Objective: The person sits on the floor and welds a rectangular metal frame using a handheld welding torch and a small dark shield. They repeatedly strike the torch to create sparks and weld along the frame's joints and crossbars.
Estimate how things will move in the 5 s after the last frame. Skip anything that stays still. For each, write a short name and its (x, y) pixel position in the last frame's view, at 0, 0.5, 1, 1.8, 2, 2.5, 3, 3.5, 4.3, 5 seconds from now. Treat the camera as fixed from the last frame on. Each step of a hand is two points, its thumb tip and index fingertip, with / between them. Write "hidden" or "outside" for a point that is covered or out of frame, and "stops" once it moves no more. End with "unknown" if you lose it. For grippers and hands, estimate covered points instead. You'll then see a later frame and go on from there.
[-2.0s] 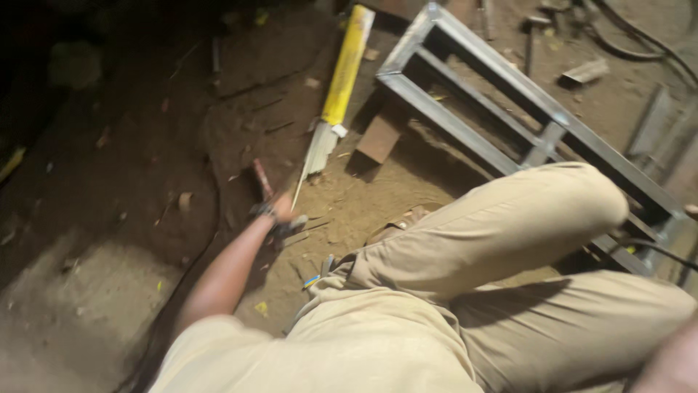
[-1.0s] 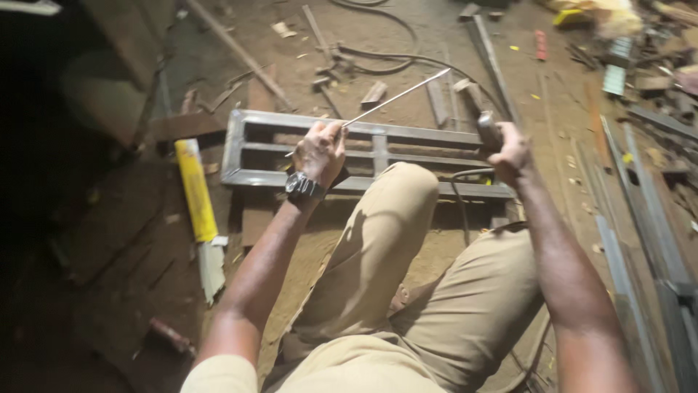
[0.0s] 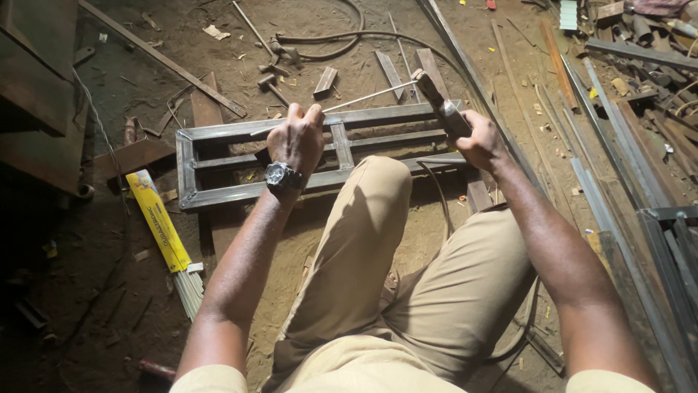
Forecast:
welding electrode holder with cable: (449, 115) (473, 128) (614, 162) (570, 116) (547, 104) (532, 112) (526, 116) stops
thin welding rod: (338, 107) (363, 95) (570, 90) (528, 79) (505, 71) (497, 73) (496, 83) stops
small dark welding glass shield: (265, 156) (259, 155) (286, 129) (408, 66) (417, 81) (423, 78) (427, 75) (431, 77) (470, 81) (488, 102)
left hand: (321, 115)/(317, 116) (311, 103)/(285, 94) (245, 119)/(267, 118) (394, 78)/(394, 82) (404, 91)/(400, 94) (414, 99)/(409, 91) (420, 98)/(411, 90) (421, 100)/(413, 93) (448, 101)/(447, 89) (461, 114)/(463, 100)
right hand: (455, 139)/(454, 123) (474, 157)/(469, 127) (597, 164)/(602, 161) (545, 146)/(590, 137) (523, 136)/(564, 122) (506, 143)/(556, 111) (499, 147)/(549, 115) stops

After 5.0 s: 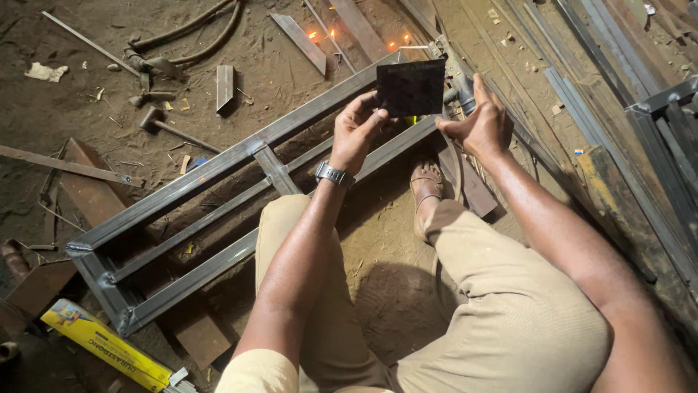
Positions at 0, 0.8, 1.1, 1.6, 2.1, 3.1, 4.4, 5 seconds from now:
thin welding rod: (414, 47) (412, 50) (425, 47) (423, 44) (422, 41) hidden (409, 60) (411, 57)
small dark welding glass shield: (411, 88) (404, 86) (359, 68) (345, 69) (327, 67) hidden (343, 80) (388, 88)
left hand: (384, 113)/(383, 93) (378, 109)/(376, 90) (347, 98)/(339, 86) (338, 98)/(328, 88) (328, 98)/(317, 92) (379, 126)/(376, 107) (340, 108)/(333, 99) (375, 118)/(372, 99)
right hand: (438, 126)/(483, 73) (439, 121)/(482, 74) (447, 117)/(491, 70) (440, 138)/(463, 80) (445, 124)/(490, 71) (439, 129)/(476, 86) stops

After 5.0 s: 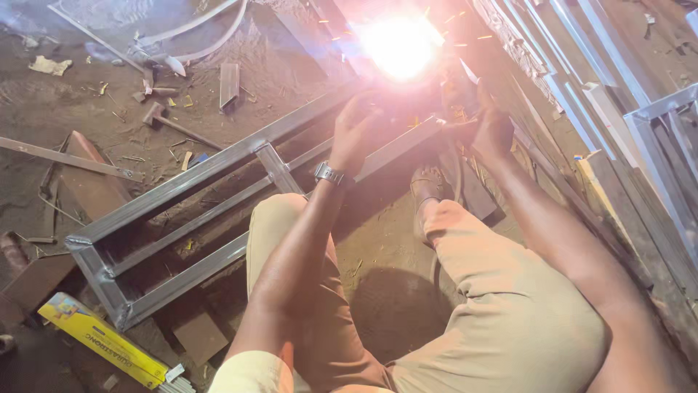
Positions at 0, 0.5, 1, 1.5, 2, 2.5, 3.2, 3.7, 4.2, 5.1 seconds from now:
small dark welding glass shield: (395, 83) (358, 67) (388, 74) (364, 74) (344, 74) (404, 86) (354, 67) (398, 80) stops
left hand: (381, 114)/(378, 94) (350, 101)/(343, 92) (367, 107)/(361, 89) (375, 109)/(372, 91) (338, 102)/(331, 95) (378, 109)/(375, 90) (345, 98)/(339, 90) (374, 106)/(373, 89) stops
right hand: (456, 117)/(483, 78) (443, 121)/(491, 72) (440, 125)/(486, 75) (454, 113)/(488, 73) (441, 120)/(490, 72) (439, 124)/(489, 74) (444, 120)/(497, 72) (454, 103)/(487, 79) (450, 116)/(497, 72) (439, 120)/(490, 72)

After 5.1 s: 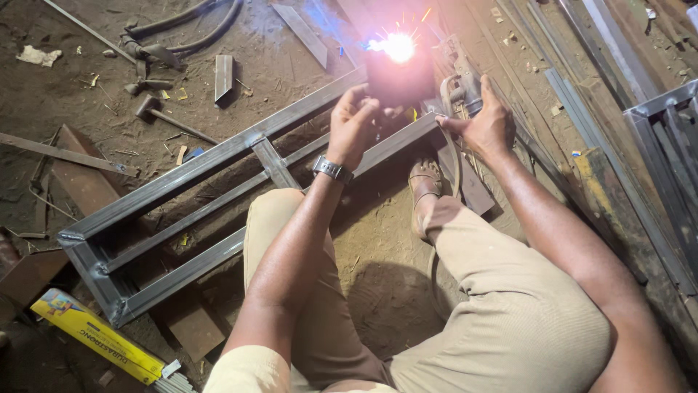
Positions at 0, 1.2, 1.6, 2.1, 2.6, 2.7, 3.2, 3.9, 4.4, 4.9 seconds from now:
small dark welding glass shield: (400, 77) (350, 63) (360, 65) (372, 67) (336, 66) (350, 66) (392, 83) (350, 74) (372, 79) (396, 84)
left hand: (375, 102)/(374, 85) (340, 94)/(333, 85) (376, 106)/(376, 93) (351, 96)/(346, 84) (329, 97)/(322, 89) (338, 97)/(334, 88) (368, 108)/(367, 91) (342, 99)/(336, 91) (378, 109)/(376, 94) (369, 106)/(367, 93)

